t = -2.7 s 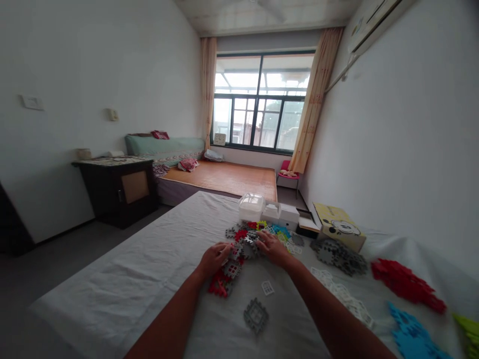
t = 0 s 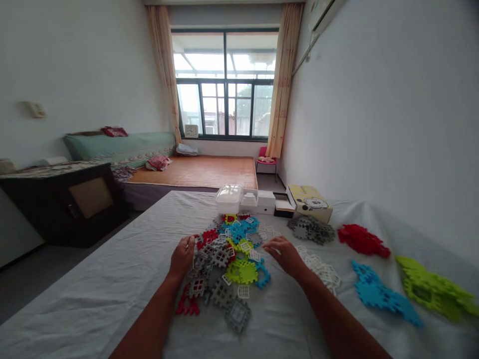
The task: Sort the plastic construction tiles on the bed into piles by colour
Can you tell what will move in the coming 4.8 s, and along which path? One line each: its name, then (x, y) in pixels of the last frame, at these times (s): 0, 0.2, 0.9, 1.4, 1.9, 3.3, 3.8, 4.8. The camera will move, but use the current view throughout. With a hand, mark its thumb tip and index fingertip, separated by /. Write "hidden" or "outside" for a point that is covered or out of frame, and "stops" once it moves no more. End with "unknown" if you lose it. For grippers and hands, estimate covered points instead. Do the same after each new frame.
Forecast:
small white lattice tile: (267, 245) (293, 247) hidden hidden hidden hidden hidden hidden
small white lattice tile: (254, 256) (254, 256) (255, 255) (255, 252) (283, 247) hidden hidden hidden
small white lattice tile: (275, 235) (275, 235) (275, 235) (275, 235) (275, 235) (268, 241) hidden hidden
right hand: (267, 248)/(263, 247) (290, 239)/(290, 243) (263, 252)/(256, 247) (255, 258)/(252, 248) (281, 245)/(278, 243) (270, 247)/(265, 242) (261, 225)/(260, 221) (270, 250)/(270, 248)

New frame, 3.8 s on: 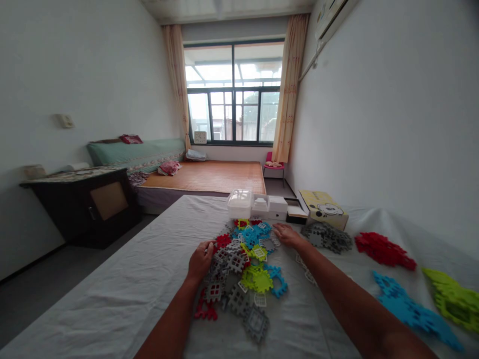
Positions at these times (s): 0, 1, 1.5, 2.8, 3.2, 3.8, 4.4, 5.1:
solid lime green tile: (261, 280) (261, 280) (261, 280) (261, 280) (261, 280) (261, 268) (320, 237) hidden
grey toothed tile: (268, 245) (268, 245) (268, 245) (313, 231) hidden hidden hidden hidden
right hand: (275, 231)/(273, 226) (285, 256)/(285, 254) (285, 261)/(284, 255) (306, 224)/(306, 228) (266, 263)/(262, 254) (265, 256)/(262, 255) (330, 240)/(327, 235) unknown

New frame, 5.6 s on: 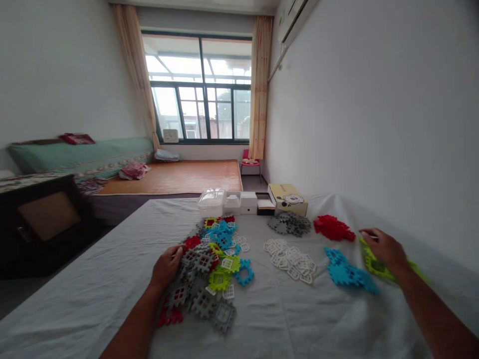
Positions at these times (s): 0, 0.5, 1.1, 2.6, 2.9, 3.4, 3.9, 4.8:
small white lattice tile: (244, 247) (244, 247) (267, 235) hidden hidden hidden hidden hidden
small white lattice tile: hidden hidden hidden (252, 242) (265, 244) hidden hidden hidden
right hand: (360, 236)/(359, 235) (243, 253)/(245, 249) (264, 236)/(264, 237) (255, 244)/(250, 240) (263, 242)/(261, 241) (243, 254)/(237, 253) (246, 250)/(245, 253) (240, 259)/(236, 258)

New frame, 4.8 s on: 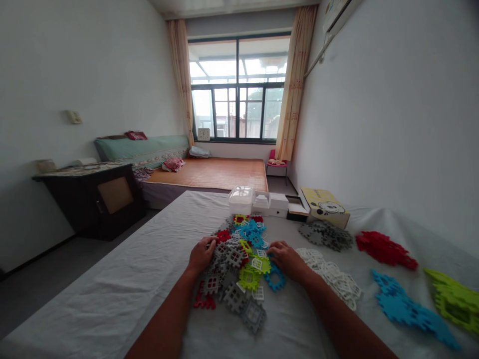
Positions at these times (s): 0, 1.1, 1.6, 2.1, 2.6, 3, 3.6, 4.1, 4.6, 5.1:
blue square frame tile: (275, 279) (275, 279) (275, 279) (276, 272) (387, 282) hidden hidden hidden hidden hidden
blue tile with white lattice insert: (264, 253) (308, 250) hidden hidden hidden hidden hidden hidden hidden hidden
small white lattice tile: hidden hidden (266, 253) (266, 253) (266, 253) (266, 253) (291, 243) hidden hidden hidden
right hand: (271, 259)/(266, 257) (313, 241)/(312, 245) (334, 268)/(329, 263) (285, 281)/(274, 273) (398, 279)/(394, 272) (282, 259)/(276, 254) (291, 242)/(286, 241) (271, 254)/(268, 249) (279, 248)/(274, 246) (276, 264)/(274, 260)

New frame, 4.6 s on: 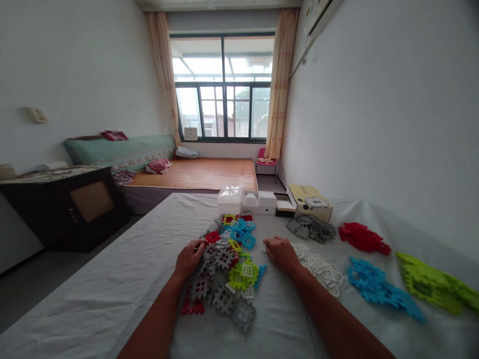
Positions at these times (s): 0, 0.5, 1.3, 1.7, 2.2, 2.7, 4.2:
blue triangular tile: (260, 273) (260, 273) (263, 259) (370, 273) hidden hidden hidden
blue toothed tile: (249, 241) (249, 241) (249, 241) (249, 241) (249, 241) (250, 245) (363, 268)
right hand: (268, 245)/(264, 244) (266, 262)/(263, 258) (272, 255)/(273, 257) (377, 267)/(381, 275) (270, 250)/(266, 245) (253, 251)/(254, 248) (356, 254)/(356, 256)

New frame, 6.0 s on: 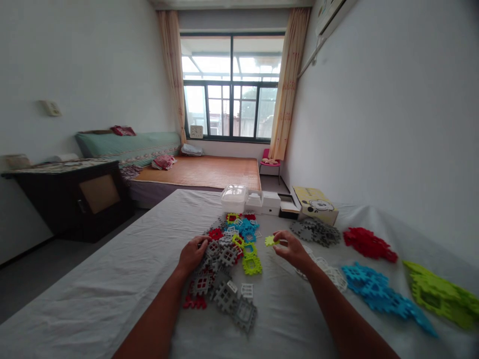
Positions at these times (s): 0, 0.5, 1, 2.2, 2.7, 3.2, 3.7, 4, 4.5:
lime green toothed tile: (272, 241) (344, 249) (446, 285) hidden hidden hidden hidden hidden hidden
lime green square frame tile: (251, 263) (251, 263) (251, 263) (299, 261) (453, 288) hidden hidden hidden hidden
lime green square frame tile: hidden hidden hidden (253, 267) (253, 267) (253, 267) (266, 265) (345, 249) (445, 287)
right hand: (275, 247)/(275, 243) (350, 257)/(347, 248) (434, 276)/(434, 274) (303, 256)/(298, 252) (478, 285)/(478, 286) (276, 267)/(271, 257) (269, 265)/(266, 266) (355, 248)/(349, 244) (465, 275)/(466, 270)

